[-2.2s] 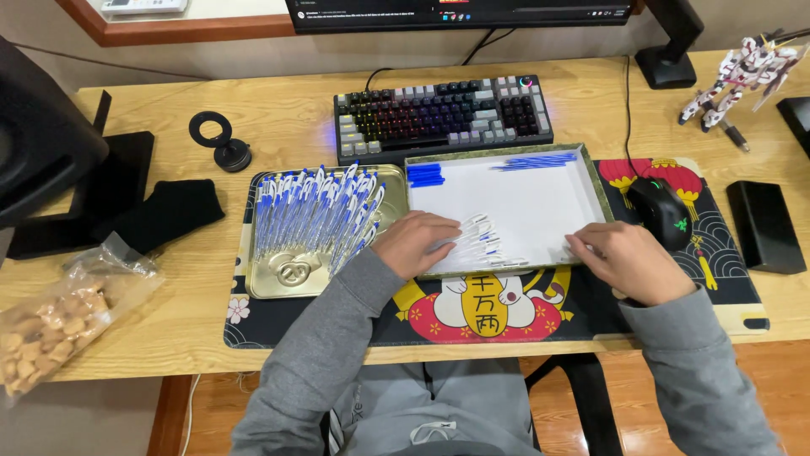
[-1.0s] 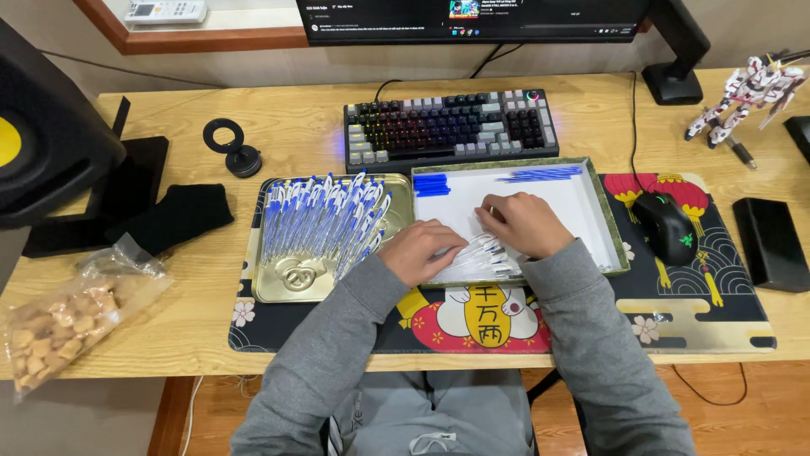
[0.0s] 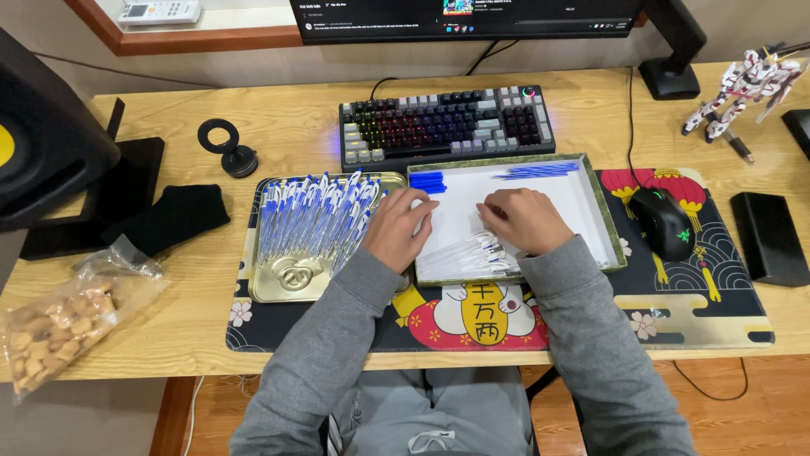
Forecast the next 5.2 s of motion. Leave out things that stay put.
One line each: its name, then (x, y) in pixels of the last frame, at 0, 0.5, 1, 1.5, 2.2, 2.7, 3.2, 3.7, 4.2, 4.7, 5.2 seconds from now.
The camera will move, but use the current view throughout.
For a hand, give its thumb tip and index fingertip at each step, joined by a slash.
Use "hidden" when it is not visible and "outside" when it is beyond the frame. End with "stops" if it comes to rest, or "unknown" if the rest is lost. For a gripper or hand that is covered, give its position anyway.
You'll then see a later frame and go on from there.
clear pen with white clip: hidden hidden hidden hidden (386, 208) (393, 187) (431, 205) (431, 203) (438, 201) stops
left hand: (427, 217)/(436, 209) (420, 209)/(426, 193) (409, 206)/(401, 181) (400, 216)/(397, 190) (385, 214)/(381, 211) (398, 185)/(396, 174) (440, 211)/(443, 191) (431, 203)/(444, 186) (434, 211)/(447, 182) (438, 215)/(447, 183) (436, 224)/(448, 193)
right hand: (483, 209)/(490, 216) (477, 212)/(477, 212) (486, 204)/(485, 201) (487, 204)/(487, 200) (487, 203)/(485, 201) (481, 202)/(477, 200) (450, 228)/(445, 233) (450, 239)/(441, 247) (447, 237)/(448, 243) (438, 245)/(442, 247) (433, 247)/(444, 252)

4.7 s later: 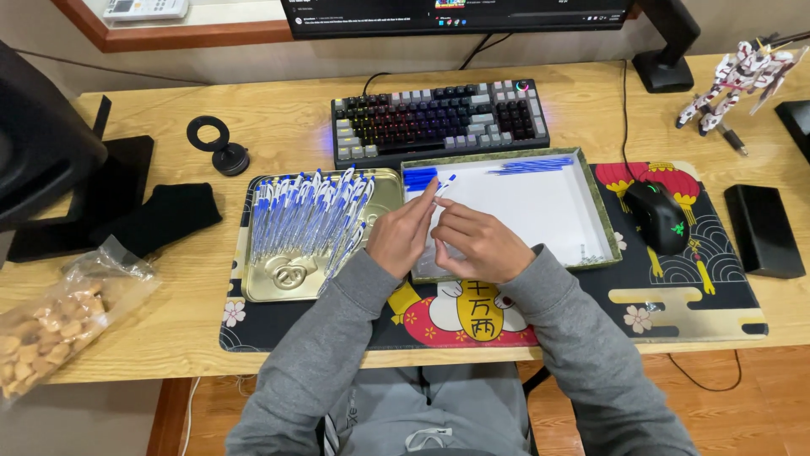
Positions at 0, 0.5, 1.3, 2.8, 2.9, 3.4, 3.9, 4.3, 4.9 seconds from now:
clear pen with white clip: (435, 196) (436, 201) (438, 218) (414, 187) (414, 188) (422, 193) (431, 199) stops
blue pen plunger: hidden hidden (464, 209) (430, 186) (430, 186) (424, 192) (417, 200) (419, 198) (422, 195)
left hand: (432, 212)/(440, 179) (430, 220)/(441, 189) (444, 216)/(454, 208) (413, 191)/(421, 178) (413, 191)/(423, 177) (424, 199)/(430, 184) (421, 204)/(437, 198) (431, 208)/(438, 209) (422, 199)/(429, 199)
right hand: (432, 242)/(436, 243) (427, 244)/(438, 248) (467, 187)/(476, 230) (425, 216)/(421, 213) (422, 220)/(418, 215) (426, 225)/(419, 210) (449, 209)/(440, 188) (445, 209)/(435, 206) (446, 208)/(434, 198)

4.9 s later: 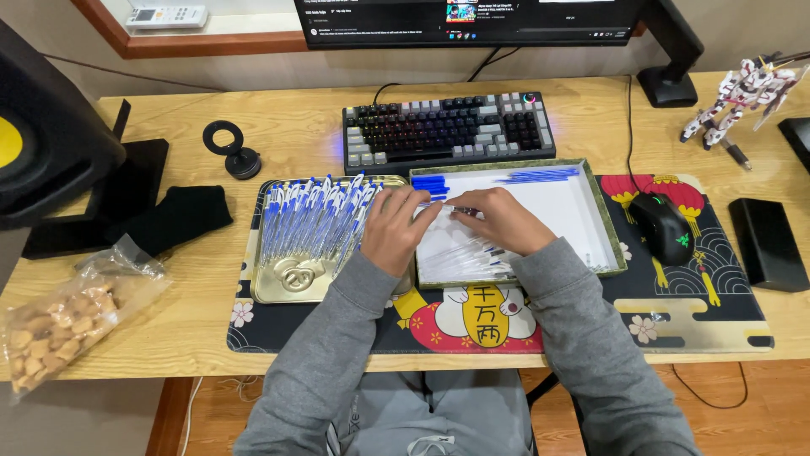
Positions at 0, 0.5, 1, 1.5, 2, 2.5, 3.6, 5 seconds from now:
clear pen with white clip: (435, 206) (429, 199) (432, 195) (431, 197) (442, 199) (437, 196) (465, 249) (464, 249)
thin blue ink refill: hidden (522, 220) (522, 220) (522, 220) (522, 220) (540, 210) (534, 180) hidden
left hand: (431, 205)/(438, 206) (421, 201)/(424, 198) (423, 200)/(426, 195) (423, 201)/(426, 196) (434, 205)/(435, 195) (428, 201)/(431, 196) (462, 255)/(467, 248) (464, 256)/(463, 249)
right hand: (454, 215)/(442, 205) (475, 213)/(470, 202) (461, 227)/(458, 218) (501, 223)/(510, 214) (561, 243)/(564, 243) (529, 249)/(520, 224) (528, 199)/(526, 196) (484, 238)/(474, 236)

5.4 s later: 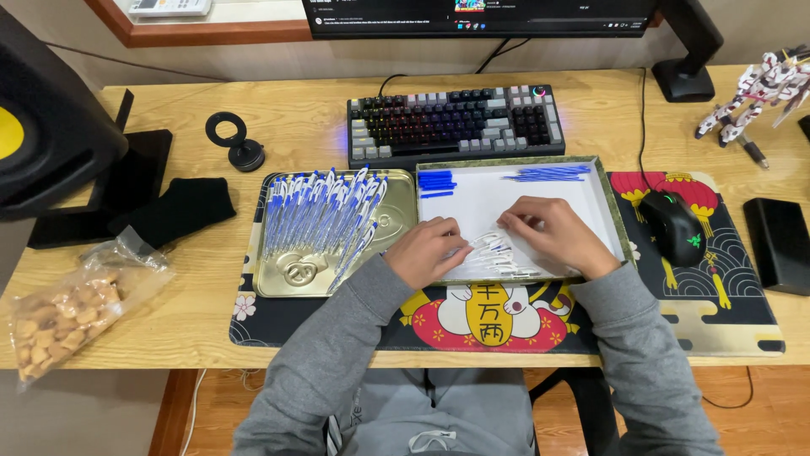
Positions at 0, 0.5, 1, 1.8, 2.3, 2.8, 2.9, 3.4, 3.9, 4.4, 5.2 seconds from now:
clear pen with white clip: hidden hidden hidden hidden hidden hidden hidden hidden (387, 200) (391, 203) (409, 185)
left hand: (468, 250)/(461, 250) (466, 250)/(465, 247) (466, 250)/(465, 250) (469, 258)/(470, 251) (467, 258)/(469, 255) (466, 248)/(467, 250) (466, 242)/(467, 244) (401, 214)/(385, 206) (396, 215)/(380, 200) (383, 205)/(382, 207) (414, 197)/(411, 183)

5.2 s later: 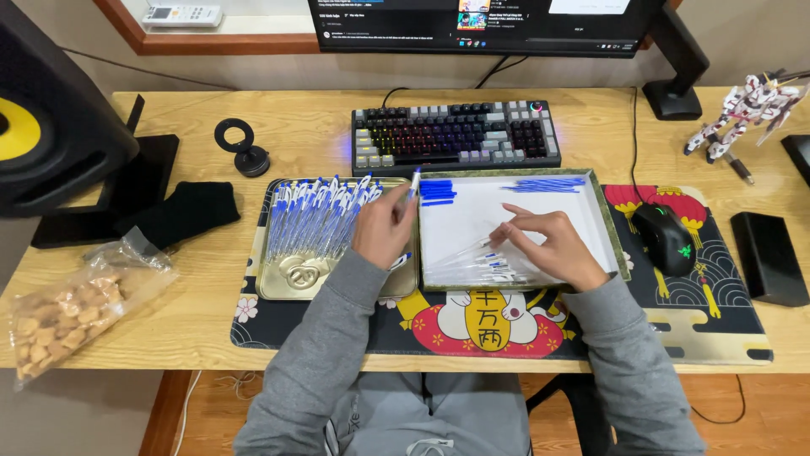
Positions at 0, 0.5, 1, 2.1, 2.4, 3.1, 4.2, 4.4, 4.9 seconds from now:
clear pen with white clip: (411, 193) (431, 197) (434, 201) (447, 218) (449, 218) (452, 215) (464, 226) (462, 235) (438, 205)
left hand: (416, 204)/(413, 191) (426, 204)/(437, 191) (433, 208)/(448, 205) (445, 227)/(458, 211) (450, 230)/(455, 210) (448, 230)/(456, 208) (458, 228)/(475, 221) (465, 235)/(482, 235) (437, 208)/(449, 206)
right hand: (499, 226)/(490, 240) (460, 232)/(458, 236) (458, 237)/(453, 246) (454, 248)/(454, 259) (444, 257)/(450, 263) (443, 255)/(452, 263) (514, 190)/(520, 242) (523, 189)/(525, 240) (496, 200)/(510, 233)

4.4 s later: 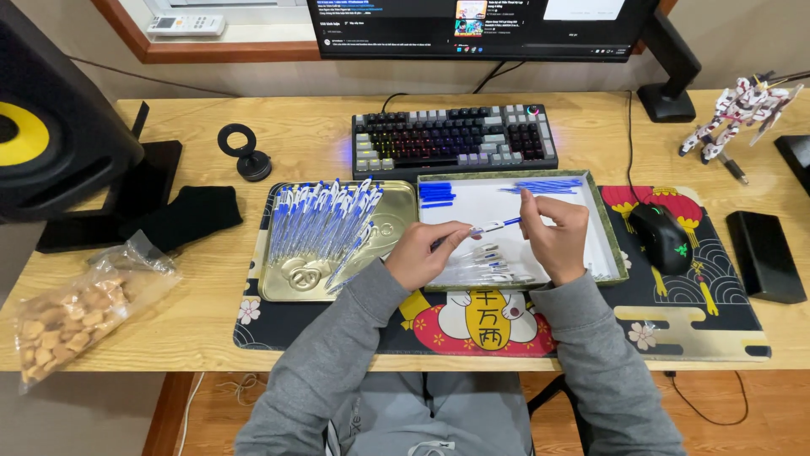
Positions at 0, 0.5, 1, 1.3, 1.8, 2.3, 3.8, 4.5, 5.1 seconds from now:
clear pen with white clip: (463, 234) (438, 205) (460, 233) (463, 233) (479, 225) (494, 211) (468, 199) (456, 215) (459, 212)
blue pen plunger: (513, 222) (491, 223) (472, 221) (465, 221) (456, 221) (439, 217) (439, 207) stops
left hand: (466, 234)/(483, 234) (438, 208)/(450, 206) (465, 235)/(469, 227) (465, 234)/(468, 228) (457, 227)/(457, 231) (442, 225)/(437, 228) (448, 213)/(446, 201) (439, 202)/(436, 203) (445, 219)/(454, 211)
right hand: (522, 189)/(525, 239) (496, 200)/(509, 232) (487, 232)/(471, 224) (476, 221)/(467, 212) (496, 216)/(490, 207) (519, 199)/(513, 190) (501, 209)/(499, 192) (481, 231)/(472, 218) (548, 181)/(544, 172)

